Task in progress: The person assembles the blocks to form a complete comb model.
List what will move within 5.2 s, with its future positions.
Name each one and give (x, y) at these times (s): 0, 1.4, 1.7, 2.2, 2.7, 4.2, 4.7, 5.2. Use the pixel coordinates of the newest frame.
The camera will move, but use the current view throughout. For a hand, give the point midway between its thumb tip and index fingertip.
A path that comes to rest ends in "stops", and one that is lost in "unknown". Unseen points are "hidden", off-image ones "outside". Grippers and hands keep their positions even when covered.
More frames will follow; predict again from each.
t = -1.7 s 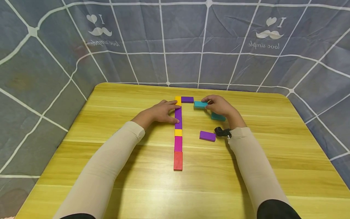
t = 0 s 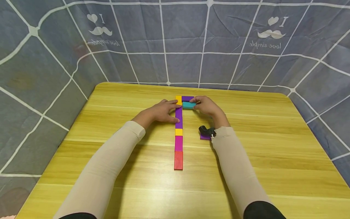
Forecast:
right hand: (191, 105) (190, 106) (189, 106) (190, 106) (189, 106) (192, 101) (205, 101) (221, 109)

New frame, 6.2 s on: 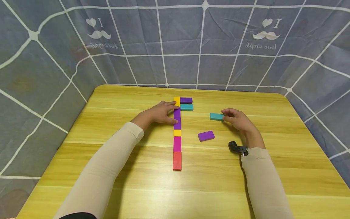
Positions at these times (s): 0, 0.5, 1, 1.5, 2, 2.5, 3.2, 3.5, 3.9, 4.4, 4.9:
teal rectangular block: (217, 117) (217, 116) (216, 117) (217, 117) (215, 116) (212, 114) (205, 111) (202, 111) (197, 111) (193, 112) (190, 113)
right hand: (221, 115) (220, 116) (218, 117) (218, 117) (217, 117) (214, 115) (207, 111) (203, 111) (199, 111) (195, 112) (191, 113)

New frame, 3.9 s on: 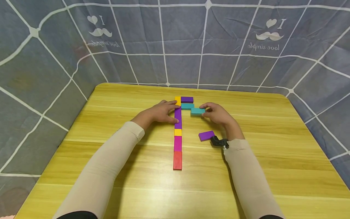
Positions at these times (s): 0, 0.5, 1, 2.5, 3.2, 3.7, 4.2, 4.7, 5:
teal rectangular block: (198, 112) (194, 112) (190, 113) stops
right hand: (200, 112) (195, 112) (192, 113) (190, 114) (190, 114) (190, 114) (193, 112) (200, 113) (206, 119)

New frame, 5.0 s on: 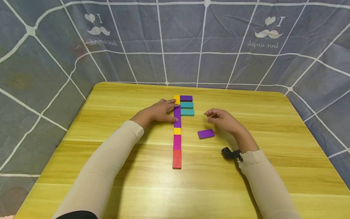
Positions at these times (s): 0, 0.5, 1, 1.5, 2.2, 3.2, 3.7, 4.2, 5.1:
purple rectangular block: (206, 134) (206, 134) (206, 134) (206, 134) (205, 132) (205, 131) (200, 128) (196, 124) (190, 122)
right hand: (204, 118) (209, 127) (208, 132) (208, 134) (207, 133) (206, 131) (202, 128) (197, 124) (191, 121)

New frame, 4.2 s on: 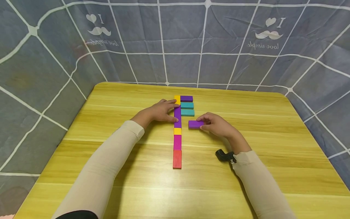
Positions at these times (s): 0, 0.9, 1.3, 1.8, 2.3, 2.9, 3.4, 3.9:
purple rectangular block: (196, 125) (190, 122) (189, 121) (189, 121) (189, 121) (188, 121) (188, 121) hidden
right hand: (197, 125) (191, 122) stops

